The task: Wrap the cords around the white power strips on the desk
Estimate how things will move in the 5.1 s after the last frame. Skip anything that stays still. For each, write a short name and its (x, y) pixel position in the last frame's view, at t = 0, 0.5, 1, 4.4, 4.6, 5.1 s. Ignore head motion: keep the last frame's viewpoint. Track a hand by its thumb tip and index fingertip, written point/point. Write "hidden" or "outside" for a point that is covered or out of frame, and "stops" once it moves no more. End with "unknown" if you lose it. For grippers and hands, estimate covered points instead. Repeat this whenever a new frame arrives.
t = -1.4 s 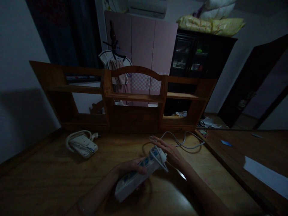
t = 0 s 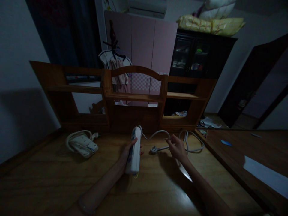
white power strip with blue sockets and gray cord: (135, 150) (138, 154) hidden (132, 151) (132, 150) (139, 161)
right hand: (168, 139)/(170, 143) (176, 135)/(174, 138) (176, 135)/(175, 133) (170, 136)/(170, 129) (166, 138)/(168, 128) (156, 149)/(156, 135)

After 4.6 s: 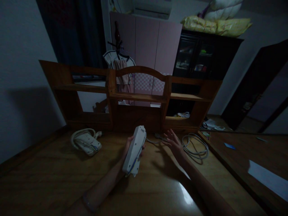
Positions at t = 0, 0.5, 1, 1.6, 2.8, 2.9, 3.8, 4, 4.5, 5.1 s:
white power strip with blue sockets and gray cord: (135, 150) (141, 160) (146, 166) (147, 175) (143, 166) (140, 159) (130, 137) (132, 141) (136, 147) (139, 154)
left hand: (135, 136)/(146, 140) (145, 143)/(157, 152) (149, 150)/(160, 158) (153, 153)/(162, 176) (145, 143)/(158, 157) (140, 138)/(153, 150) (138, 135)/(133, 129) (141, 139)/(138, 129) (143, 148)/(147, 137) (148, 156)/(151, 144)
right hand: (169, 139)/(171, 129) (159, 150)/(159, 135) (165, 144)/(163, 141) (160, 152)/(160, 138) unknown

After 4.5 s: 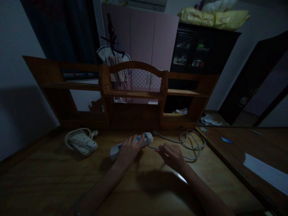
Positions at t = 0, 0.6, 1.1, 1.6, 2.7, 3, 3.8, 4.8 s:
white power strip with blue sockets and gray cord: (132, 145) (136, 152) (149, 162) (146, 154) (138, 148) (137, 148) (151, 162) (153, 162)
left hand: (140, 146)/(144, 135) (146, 154)/(148, 142) (156, 165)/(159, 155) (153, 159)/(153, 144) (138, 148)/(148, 135) (137, 149)/(147, 135) (157, 164)/(164, 158) (157, 167)/(165, 159)
right hand: (158, 153)/(158, 152) (152, 163)/(153, 161) (160, 150)/(163, 149) (161, 143)/(159, 147) (151, 158)/(152, 158) (153, 156)/(154, 158) (161, 151)/(169, 152) (159, 146)/(166, 151)

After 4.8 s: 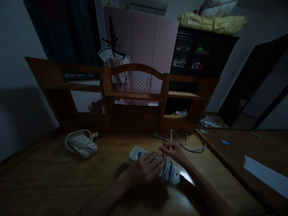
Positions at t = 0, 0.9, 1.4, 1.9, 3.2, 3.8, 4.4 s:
white power strip with blue sockets and gray cord: (154, 165) (146, 151) (140, 143) (140, 147) (144, 153) (149, 157) (150, 157)
left hand: (158, 170)/(166, 162) (148, 154)/(149, 140) (144, 146)/(140, 133) (144, 148)/(145, 134) (143, 152)/(156, 145) (149, 157)/(161, 150) (150, 158)/(161, 150)
right hand: (160, 148)/(167, 154) (159, 149)/(155, 144) (154, 156)/(150, 152) (156, 155)/(154, 154) (166, 156)/(166, 153) (164, 157)/(164, 153) (165, 155)/(165, 152)

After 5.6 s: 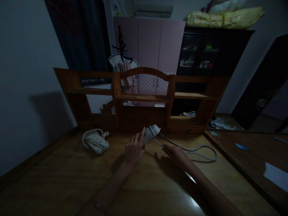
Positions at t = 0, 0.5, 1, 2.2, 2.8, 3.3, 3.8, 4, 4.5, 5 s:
white power strip with blue sockets and gray cord: (144, 139) (143, 142) (147, 146) (153, 152) (158, 158) (163, 163) (165, 167) (165, 167) (167, 172) (152, 141)
left hand: (143, 144)/(146, 129) (140, 148)/(147, 131) (142, 149)/(153, 136) (152, 154)/(162, 144) (159, 160)/(162, 156) (160, 161)/(168, 160) (161, 164)/(171, 162) (160, 164)/(173, 164) (161, 168)/(174, 169) (155, 147)/(150, 135)
right hand: (164, 150)/(162, 148) (163, 158)/(161, 158) (162, 160)/(157, 156) (162, 160)/(164, 159) (165, 157)/(168, 159) (168, 152)/(175, 158) (170, 148)/(179, 158) (171, 149)/(179, 158) (169, 149)/(173, 162) (171, 144)/(171, 146)

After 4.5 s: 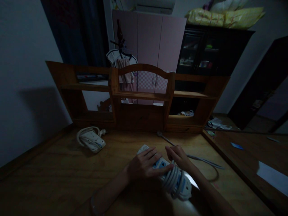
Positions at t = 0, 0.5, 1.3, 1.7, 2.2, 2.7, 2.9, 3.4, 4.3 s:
white power strip with blue sockets and gray cord: (164, 172) (149, 139) (136, 137) (144, 141) (156, 156) (165, 171) (164, 169) (167, 173) (159, 154)
left hand: (158, 167)/(171, 168) (152, 146)/(147, 134) (142, 135)/(138, 133) (145, 145)/(143, 133) (151, 156)/(163, 147) (159, 166)/(170, 161) (158, 164)/(169, 161) (162, 169)/(176, 172) (158, 160)/(157, 143)
right hand: (167, 148)/(170, 161) (168, 143)/(169, 145) (168, 145)/(171, 146) (163, 157)/(165, 156) (170, 153)/(176, 149) (168, 161)/(172, 157) (166, 154)/(171, 156) (170, 146)/(175, 153) (168, 143)/(164, 148)

